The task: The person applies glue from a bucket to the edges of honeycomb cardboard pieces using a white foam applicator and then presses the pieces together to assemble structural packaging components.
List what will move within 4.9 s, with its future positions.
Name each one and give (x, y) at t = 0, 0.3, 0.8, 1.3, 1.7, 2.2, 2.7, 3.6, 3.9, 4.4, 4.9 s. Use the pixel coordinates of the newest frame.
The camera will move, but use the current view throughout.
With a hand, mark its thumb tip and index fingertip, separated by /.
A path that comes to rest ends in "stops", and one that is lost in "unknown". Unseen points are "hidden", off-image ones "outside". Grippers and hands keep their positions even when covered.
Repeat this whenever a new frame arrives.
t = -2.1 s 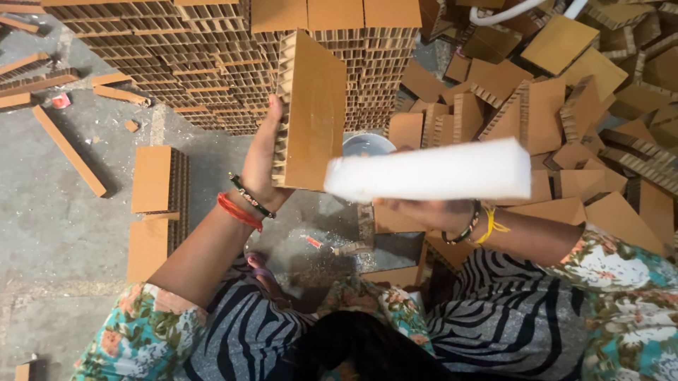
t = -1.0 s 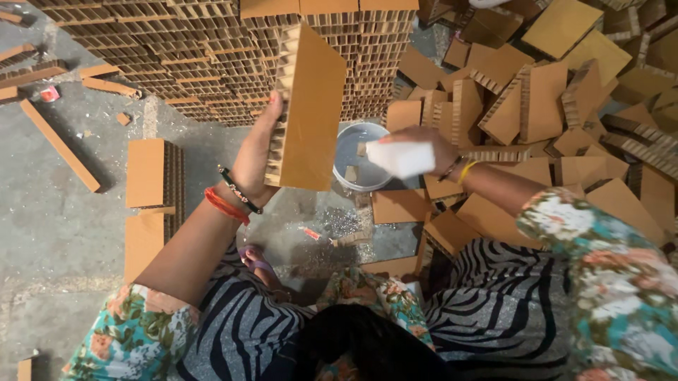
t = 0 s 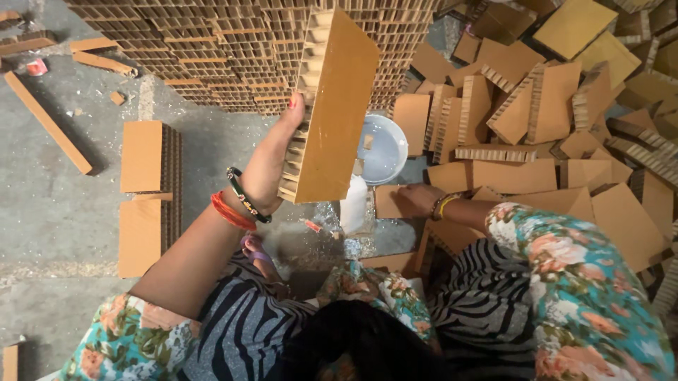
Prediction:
honeycomb cardboard piece: (331, 108) (328, 105) (330, 81) (413, 150) (416, 148) (411, 150) (393, 142) (389, 144) outside outside outside
honeycomb cardboard piece: (397, 201) (392, 204) (440, 175) (474, 153) (482, 157) (481, 160) (456, 149) (443, 142) outside outside outside
left hand: (294, 97)/(339, 108) (295, 98)/(335, 102) (335, 103)/(310, 54) (420, 191)/(392, 108) (419, 195)/(388, 109) (417, 198)/(386, 113) (408, 184)/(379, 109) (411, 183)/(375, 112) (391, 194)/(357, 126) (375, 232)/(371, 191) (369, 220)/(361, 187)
right hand: (399, 209)/(395, 198) (400, 206)/(391, 195) (469, 191)/(442, 150) (456, 184)/(467, 88) (450, 189)/(455, 99) (447, 191)/(446, 105) (442, 190)/(436, 101) (433, 184)/(430, 103) outside outside outside

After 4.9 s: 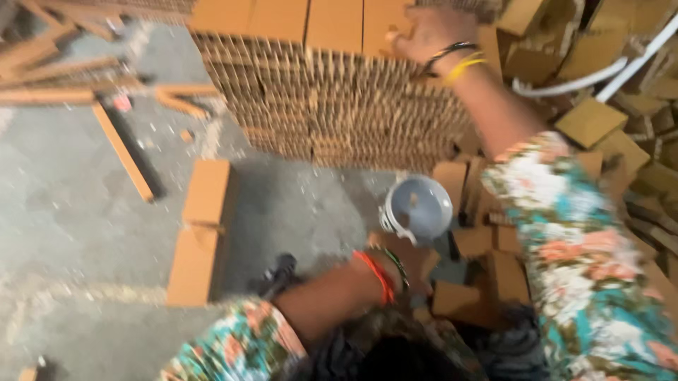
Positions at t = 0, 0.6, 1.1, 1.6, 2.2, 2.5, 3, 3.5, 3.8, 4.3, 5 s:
white foam applicator block: (443, 300) (443, 300) (443, 300) (413, 282) (393, 270) (462, 210) (444, 238) (452, 207) (453, 213) (527, 160) (572, 190)
honeycomb cardboard piece: (390, 26) hidden hidden hidden hidden hidden hidden hidden hidden (397, 79) hidden
honeycomb cardboard piece: (509, 277) (509, 277) (537, 328) (488, 236) (442, 215) (448, 215) (449, 200) (437, 195) (439, 199) (433, 204) (456, 236)
left hand: (429, 292)/(419, 259) (392, 252)/(371, 219) (392, 281)/(392, 232) (452, 236)/(448, 226) (389, 180)/(419, 167) (386, 170)/(420, 163) (396, 173)/(418, 166) (391, 172)/(416, 174) (391, 171)/(419, 175) (395, 173)/(424, 189) (415, 190)/(440, 204)
right hand: (390, 40)/(410, 20) (472, 264)/(463, 247) (500, 276)/(493, 278) (482, 188)/(452, 168) (404, 275)/(401, 241) (468, 220)/(466, 190) (445, 244)/(435, 226) (453, 226)/(459, 202) (461, 232)/(467, 212) (503, 178)/(492, 162) (486, 186)/(495, 169)

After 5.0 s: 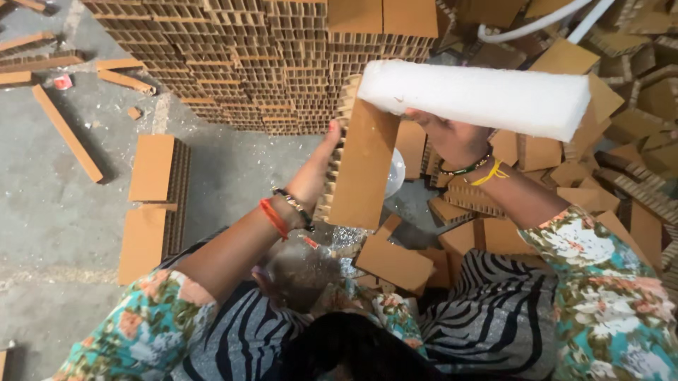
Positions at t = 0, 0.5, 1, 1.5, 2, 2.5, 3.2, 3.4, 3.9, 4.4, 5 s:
white foam applicator block: (474, 97) (430, 188) (476, 101) (437, 230) (446, 234) (480, 109) (459, 96) (442, 91) (409, 145) (411, 204) (432, 203)
honeycomb cardboard piece: (360, 157) (320, 117) (365, 167) (363, 137) (362, 145) (361, 166) (349, 150) (352, 152) (336, 122) (329, 120) (323, 122)
left hand: (333, 121)/(369, 138) (286, 93)/(330, 105) (341, 137)/(370, 143) (330, 128)/(359, 130) (329, 129)/(354, 144) (336, 129)/(371, 149) (327, 119)/(359, 135) (331, 120)/(363, 132) (306, 96)/(344, 118) (295, 96)/(336, 107) (287, 94)/(320, 95)
right hand: (408, 111)/(416, 93) (381, 202)/(387, 175) (411, 118)/(418, 102) (432, 232)/(397, 204) (420, 239)/(403, 208) (417, 129)/(424, 110) (449, 118)/(428, 118) (430, 123)/(417, 112) (403, 181)/(390, 160) (409, 191)/(396, 187) (430, 207)/(427, 202)

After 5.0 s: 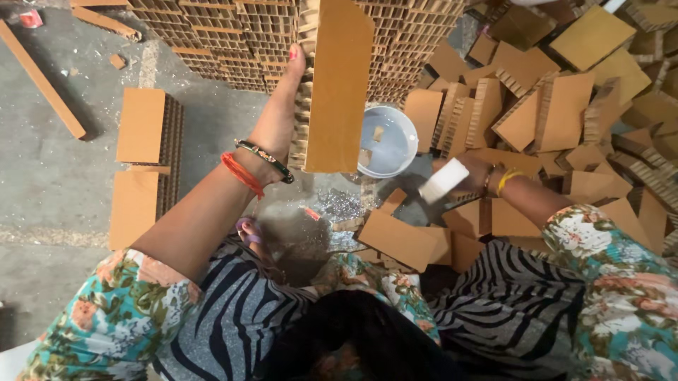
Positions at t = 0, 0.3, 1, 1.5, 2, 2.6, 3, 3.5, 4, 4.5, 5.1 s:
white foam applicator block: (444, 181) (394, 186) (359, 193) stops
honeycomb cardboard piece: (335, 85) (347, 87) (342, 77) (416, 114) (429, 119) (433, 118) (419, 111) outside outside outside outside
honeycomb cardboard piece: (398, 240) (398, 240) (406, 249) (469, 117) (467, 120) (473, 118) (454, 108) outside outside outside outside
left hand: (294, 48)/(332, 53) (308, 47)/(354, 60) (342, 67)/(318, 46) (425, 132)/(420, 80) (436, 150)/(420, 63) (445, 150)/(424, 54) (431, 118)/(415, 65) (420, 154)/(392, 93) (424, 152)/(415, 121) (416, 169)/(411, 146) (415, 172)/(414, 152)
right hand: (437, 184)/(435, 178) (393, 206)/(387, 182) (411, 273)/(380, 225) (463, 174)/(498, 51) (454, 182)/(488, 65) (460, 181)/(485, 72) (461, 170)/(475, 62) outside outside outside outside

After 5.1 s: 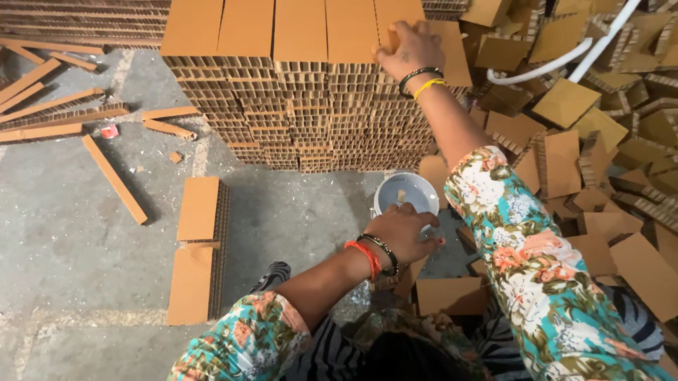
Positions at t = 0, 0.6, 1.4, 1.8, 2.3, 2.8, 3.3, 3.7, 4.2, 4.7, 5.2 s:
white foam applicator block: (383, 261) (383, 261) (383, 261) (383, 261) (383, 265) (385, 262) (427, 208) (420, 209) (418, 206) (504, 143) (506, 137)
honeycomb cardboard piece: (511, 216) (511, 216) (513, 211) (504, 204) (411, 161) (410, 157) (422, 184) (441, 203) (422, 194) (407, 198) (460, 216)
left hand: (441, 246)/(436, 226) (397, 246)/(392, 224) (411, 232)/(408, 201) (441, 209)/(382, 140) (380, 167)/(325, 118) (375, 162)/(328, 121) (379, 162)/(341, 125) (392, 164)/(359, 127) (375, 167)/(352, 133) (358, 164)/(378, 168) (384, 163)/(413, 172)
right hand: (378, 53)/(395, 29) (478, 200)/(478, 187) (529, 229)/(523, 205) (419, 238)/(423, 184) (406, 279)/(388, 276) (393, 271)/(384, 244) (438, 218)/(436, 190) (428, 222)/(425, 202) (429, 225)/(435, 197) (483, 174)/(485, 144) (445, 152)/(451, 140)

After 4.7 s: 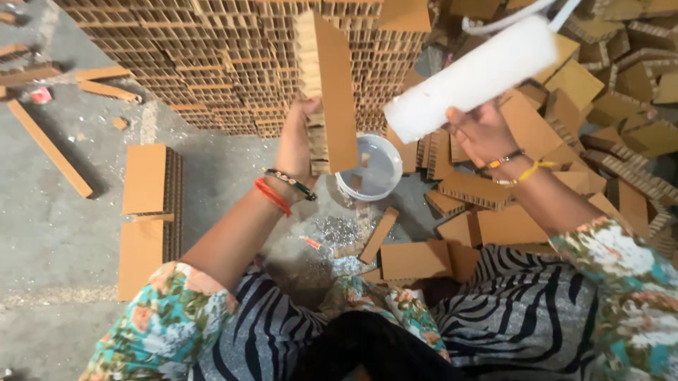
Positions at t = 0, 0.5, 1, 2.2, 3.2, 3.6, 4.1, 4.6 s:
white foam applicator block: (471, 78) (483, 59) (475, 142) (593, 77) (577, 82) (594, 114) (426, 175) (422, 172)
honeycomb cardboard piece: (328, 93) (361, 114) (367, 117) (384, 175) (366, 131) (370, 136) (319, 93) (331, 104)
left hand: (313, 101)/(336, 106) (339, 96)/(375, 110) (340, 111)/(380, 127) (365, 130)/(396, 149) (336, 109)/(373, 122) (341, 116)/(372, 127) (280, 77)/(321, 77) (291, 84)/(343, 99)
right hand: (449, 111)/(453, 81) (405, 84)/(413, 73) (413, 160)/(401, 140) (437, 116)/(447, 90) (433, 120)/(443, 96) (464, 162)/(419, 150) (404, 177)/(393, 163) (412, 184)/(410, 176)

